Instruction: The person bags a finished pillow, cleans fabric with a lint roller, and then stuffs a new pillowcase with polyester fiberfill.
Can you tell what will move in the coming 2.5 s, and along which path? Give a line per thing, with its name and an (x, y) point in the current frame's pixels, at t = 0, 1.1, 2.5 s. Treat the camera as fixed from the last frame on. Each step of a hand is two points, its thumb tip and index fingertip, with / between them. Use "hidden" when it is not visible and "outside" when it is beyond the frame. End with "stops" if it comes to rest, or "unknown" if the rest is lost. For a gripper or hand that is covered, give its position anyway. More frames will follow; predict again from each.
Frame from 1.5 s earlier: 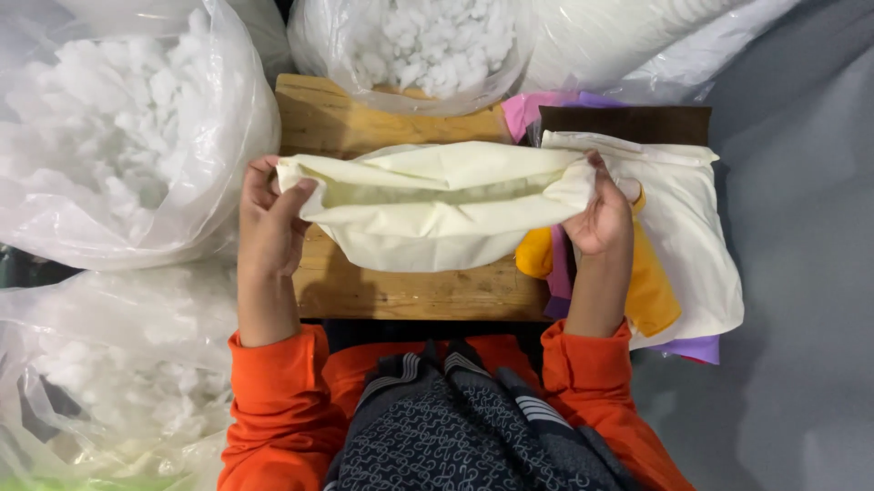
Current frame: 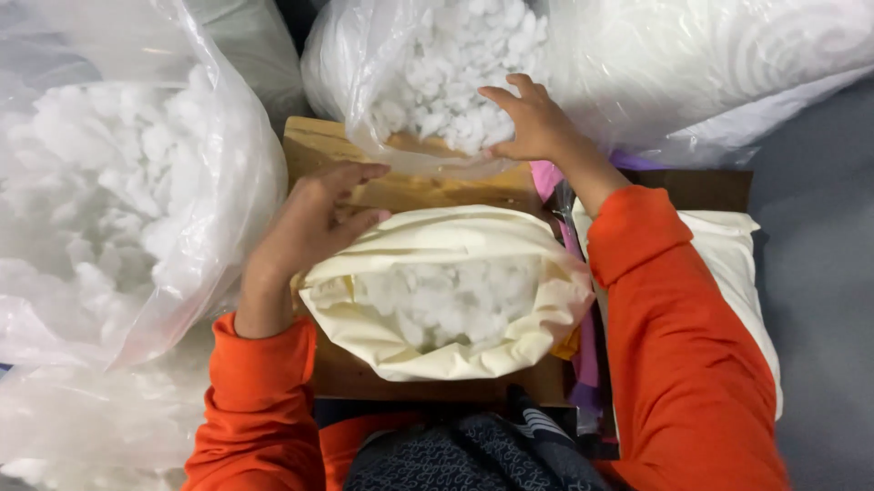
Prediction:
handful of white fiberfill: (481, 123) (466, 262) (488, 329)
left hand: (386, 212)/(383, 167) (464, 384)/(425, 186) (390, 314)/(381, 270)
right hand: (490, 154)/(483, 90) (491, 296)/(469, 249) (503, 302)/(530, 273)

